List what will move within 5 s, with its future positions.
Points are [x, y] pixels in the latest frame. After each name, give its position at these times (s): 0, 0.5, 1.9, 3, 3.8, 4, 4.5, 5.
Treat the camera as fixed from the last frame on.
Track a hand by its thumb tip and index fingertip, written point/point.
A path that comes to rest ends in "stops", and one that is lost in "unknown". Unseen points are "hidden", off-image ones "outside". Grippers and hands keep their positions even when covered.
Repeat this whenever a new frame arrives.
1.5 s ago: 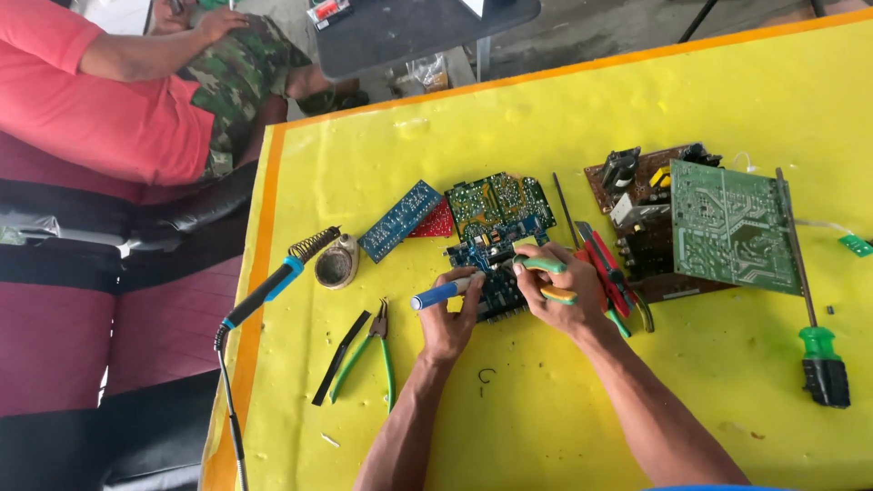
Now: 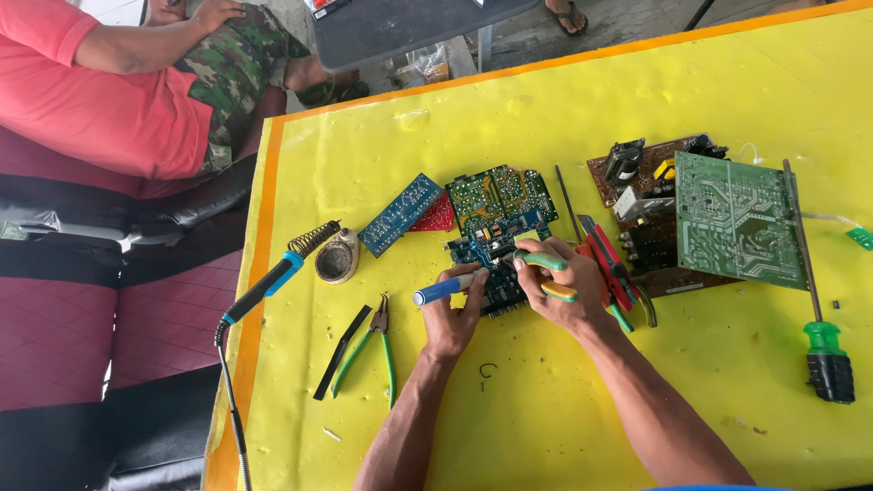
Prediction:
pliers with green and orange handles: [544, 274] [546, 271] [547, 275] [531, 283] [530, 282] [532, 284] [526, 289] [531, 284]
left hand: [485, 279]/[479, 265] [487, 280]/[480, 268] [477, 277]/[470, 265] [470, 270]/[462, 260] stops
right hand: [519, 259]/[518, 247] [519, 262]/[519, 251] [519, 264]/[517, 250] [504, 266]/[498, 251] stops

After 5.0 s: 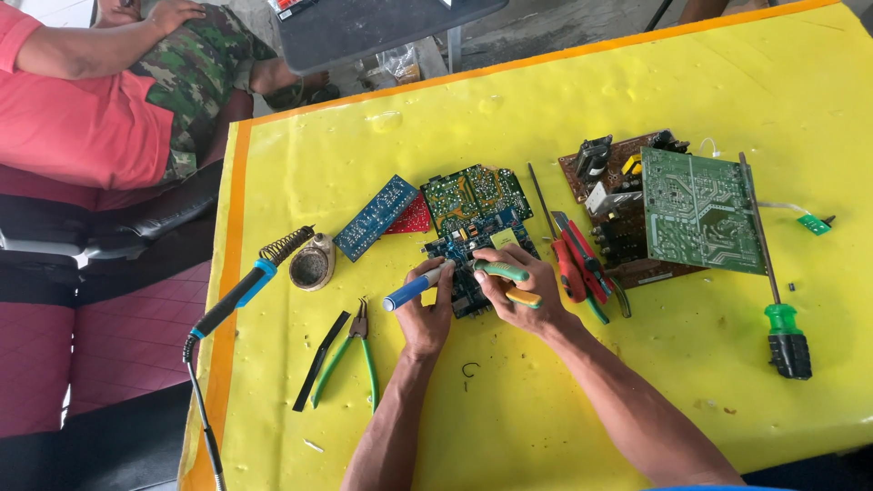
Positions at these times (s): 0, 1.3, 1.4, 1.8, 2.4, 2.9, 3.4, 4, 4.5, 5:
pliers with green and orange handles: [509, 281] [511, 280] [509, 282] [509, 282] [507, 283] [504, 288] [509, 288] [525, 275] stops
right hand: [478, 270]/[473, 256] [483, 269]/[478, 253] [480, 268]/[475, 252] [480, 270]/[474, 255] [479, 267]/[475, 252] [475, 275]/[470, 258] [476, 272]/[472, 256] [494, 271]/[489, 255] [500, 262]/[497, 245] [496, 263]/[491, 247]

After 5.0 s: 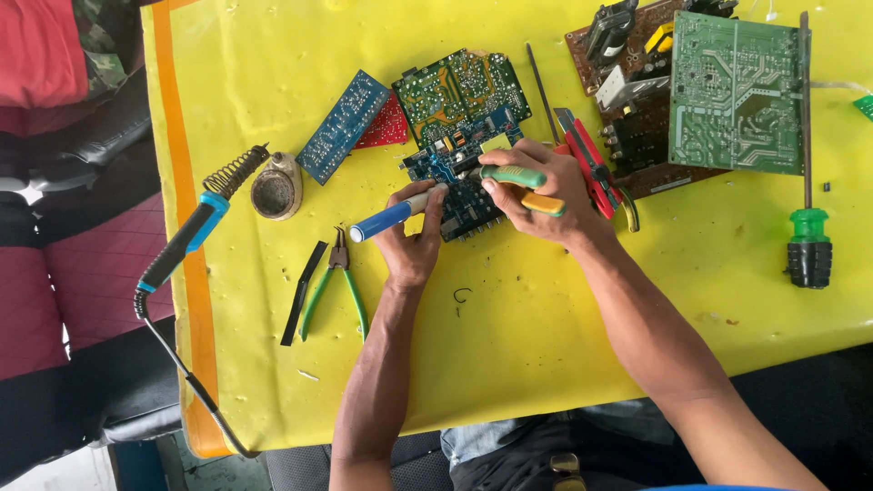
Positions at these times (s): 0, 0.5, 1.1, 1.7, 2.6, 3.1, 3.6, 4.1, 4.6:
pliers with green and orange handles: [522, 188] [529, 180] [529, 182] [523, 183] [527, 180] [530, 180] [550, 170] [569, 156] [559, 166]
right hand: [485, 179]/[479, 158] [495, 175]/[491, 158] [495, 176]/[488, 158] [494, 174]/[490, 157] [495, 172]/[491, 154] [497, 178]/[495, 160] [512, 163]/[508, 143] [528, 154]/[525, 141] [519, 167]/[515, 152]

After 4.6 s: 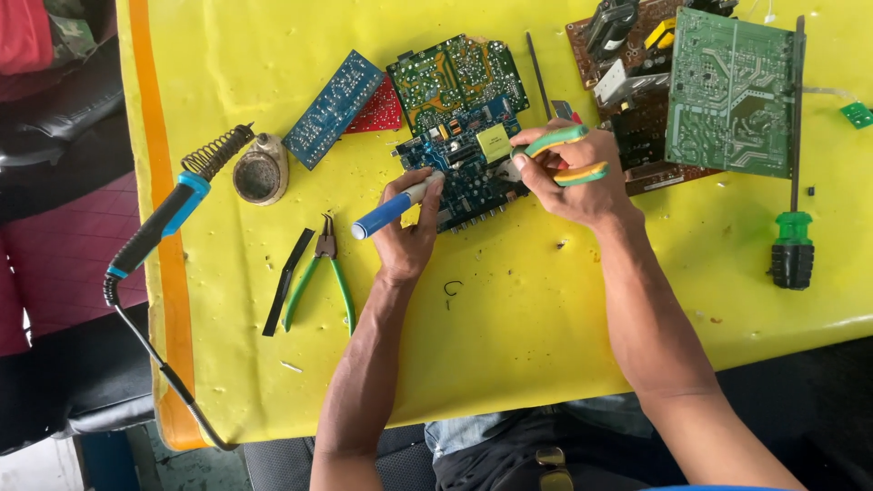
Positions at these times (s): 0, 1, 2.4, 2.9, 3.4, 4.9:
pliers with green and orange handles: [559, 158] [592, 139] [584, 139] stops
right hand: [518, 157]/[514, 142] [541, 138]/[537, 122] [543, 149]/[538, 139] [545, 140]/[541, 131] stops

